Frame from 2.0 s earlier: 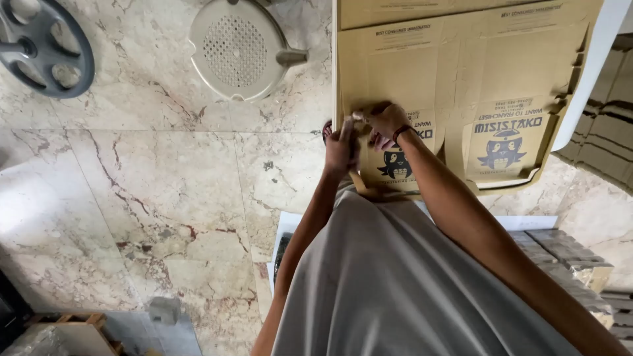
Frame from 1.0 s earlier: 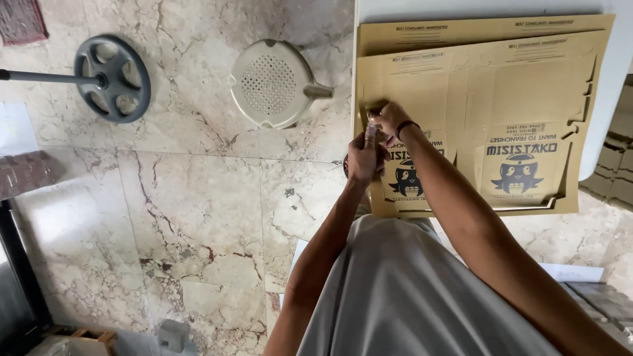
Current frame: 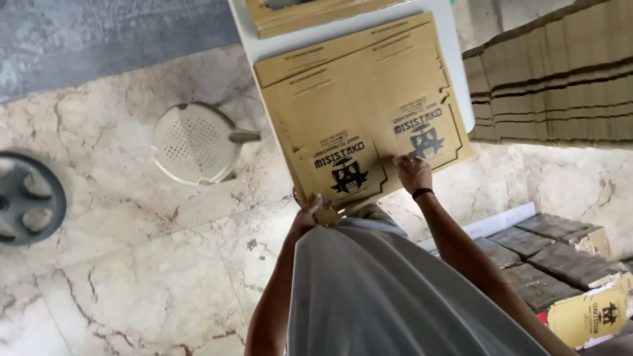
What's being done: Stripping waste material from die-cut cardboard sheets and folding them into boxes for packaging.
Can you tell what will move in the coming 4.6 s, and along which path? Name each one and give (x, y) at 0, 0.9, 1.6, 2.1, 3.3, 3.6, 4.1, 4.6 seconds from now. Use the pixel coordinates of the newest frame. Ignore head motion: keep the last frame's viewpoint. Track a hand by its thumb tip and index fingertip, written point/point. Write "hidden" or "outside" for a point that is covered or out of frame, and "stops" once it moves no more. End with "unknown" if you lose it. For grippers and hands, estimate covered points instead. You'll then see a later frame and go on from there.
die-cut printed cardboard sheets: (364, 121) (382, 108) (372, 103) stops
left hand: (324, 219)/(329, 193) (301, 181)/(286, 177) (361, 125)/(341, 91) (362, 127)/(343, 93) (356, 112)/(331, 85) (358, 116)/(326, 96) (368, 123)/(339, 88) (354, 130)/(335, 98)
right hand: (395, 163)/(399, 162) (373, 132)/(380, 151) (375, 128)/(367, 143) (377, 129)/(371, 142) (377, 126)/(371, 139) (373, 125)/(369, 140) (377, 120)/(375, 135) (383, 114)/(379, 130)

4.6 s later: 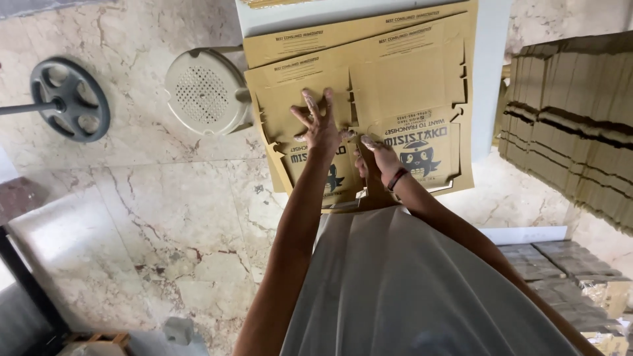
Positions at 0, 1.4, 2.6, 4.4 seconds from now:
die-cut printed cardboard sheets: (364, 114) (369, 122) (359, 117) (348, 133)
left hand: (341, 132)/(326, 94) (372, 132)/(374, 139) (358, 123)/(370, 129) (300, 76)/(288, 47)
right hand: (359, 135)/(354, 150) (373, 142)/(397, 152) (357, 125)/(376, 136) (360, 200)/(356, 195)

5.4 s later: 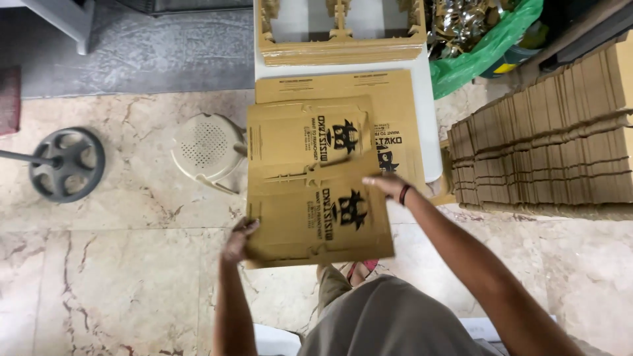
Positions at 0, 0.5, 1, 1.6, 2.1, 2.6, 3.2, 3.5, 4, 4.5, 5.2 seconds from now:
die-cut printed cardboard sheets: (315, 183) (339, 170) (333, 163) (332, 151) (336, 145) (339, 142) (340, 138) (345, 138) (342, 140) (346, 139) (338, 144)
left hand: (260, 219)/(258, 217) (361, 222)/(362, 224) (255, 213)/(246, 203) (337, 184)/(326, 162) (414, 188)/(397, 153) (406, 197)/(401, 156) (403, 197)/(402, 155) (408, 199)/(402, 156) (395, 199)/(401, 160) (381, 184)/(402, 179) (381, 195)/(397, 188)
right hand: (358, 177)/(371, 176) (427, 196)/(432, 198) (407, 216)/(411, 216) (408, 211)/(409, 211) (413, 202)/(413, 203) (414, 204)/(415, 201) (413, 198)/(413, 203) (415, 192)/(413, 209) (414, 192)/(412, 209) (397, 199)/(389, 213) (373, 199)/(367, 212)

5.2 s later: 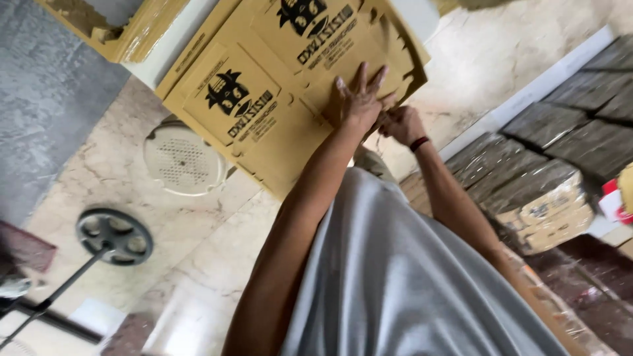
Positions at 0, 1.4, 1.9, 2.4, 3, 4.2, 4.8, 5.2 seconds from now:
die-cut printed cardboard sheets: (295, 84) (312, 95) (320, 92) (318, 90) (319, 83) (311, 79) (322, 60) (331, 57)
left hand: (383, 107)/(395, 82) (359, 121)/(390, 92) (349, 123)/(385, 91) (347, 112)/(383, 92) (351, 120)/(385, 90) (357, 118)/(384, 89) (395, 92)/(389, 76) (406, 100)/(401, 95)
right hand: (377, 114)/(380, 130) (351, 140)/(351, 151) (355, 131)/(351, 134) (356, 128)/(352, 135) (356, 128)/(354, 133) (363, 123)/(359, 134) (434, 38)/(424, 49) (431, 24)/(411, 49)

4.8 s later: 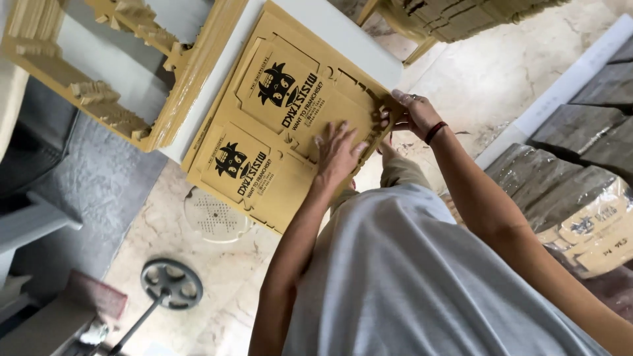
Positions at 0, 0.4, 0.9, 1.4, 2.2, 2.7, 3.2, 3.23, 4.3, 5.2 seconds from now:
die-cut printed cardboard sheets: (289, 133) (286, 136) (289, 134) (280, 141) (274, 149) (258, 156) (246, 164) (248, 164) (276, 140) (276, 140)
printed cardboard box blanks: hidden hidden hidden hidden (309, 110) (324, 101) (317, 84) (320, 83) outside outside
left hand: (364, 143)/(359, 129) (383, 145)/(379, 140) (385, 144)/(378, 135) (383, 146)/(374, 139) (326, 93)/(320, 92) (290, 122)/(294, 118) (295, 115)/(296, 122) (295, 114)/(296, 122) outside outside
right hand: (393, 91)/(390, 99) (382, 84)/(375, 103) (351, 68)/(354, 85) (333, 92)/(338, 95) (356, 99)/(345, 102) (390, 123)/(393, 128) (369, 93)/(380, 108) (371, 90)/(382, 104) outside outside

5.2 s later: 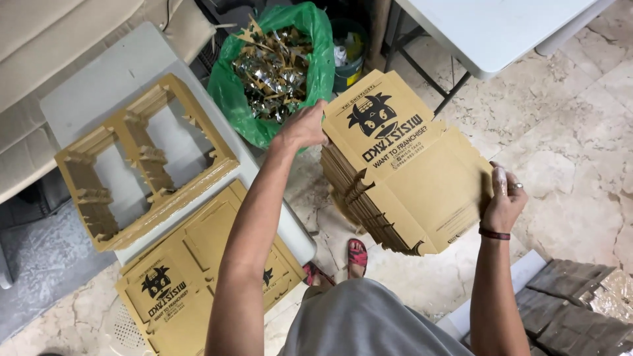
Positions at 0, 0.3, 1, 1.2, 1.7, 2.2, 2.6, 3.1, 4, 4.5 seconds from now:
die-cut printed cardboard sheets: (203, 277) (203, 277) (197, 273) (196, 278) (193, 282) (198, 287) (207, 286) (195, 282) (196, 282) (185, 286)
left hand: (323, 143)/(325, 108) (314, 142)/(323, 89) outside outside outside (229, 311)/(195, 302) (233, 315)/(199, 299) (246, 298)/(255, 292) (235, 307)/(242, 307) (214, 319)/(198, 292)
right hand: (499, 170)/(493, 167) (507, 174)/(505, 166) (250, 312)/(258, 317) (239, 316)/(242, 324) (228, 323)/(235, 327) (234, 325)/(245, 328) (244, 319)/(247, 312) (240, 314)/(248, 314) (250, 307)/(256, 309) (236, 321)/(252, 315)

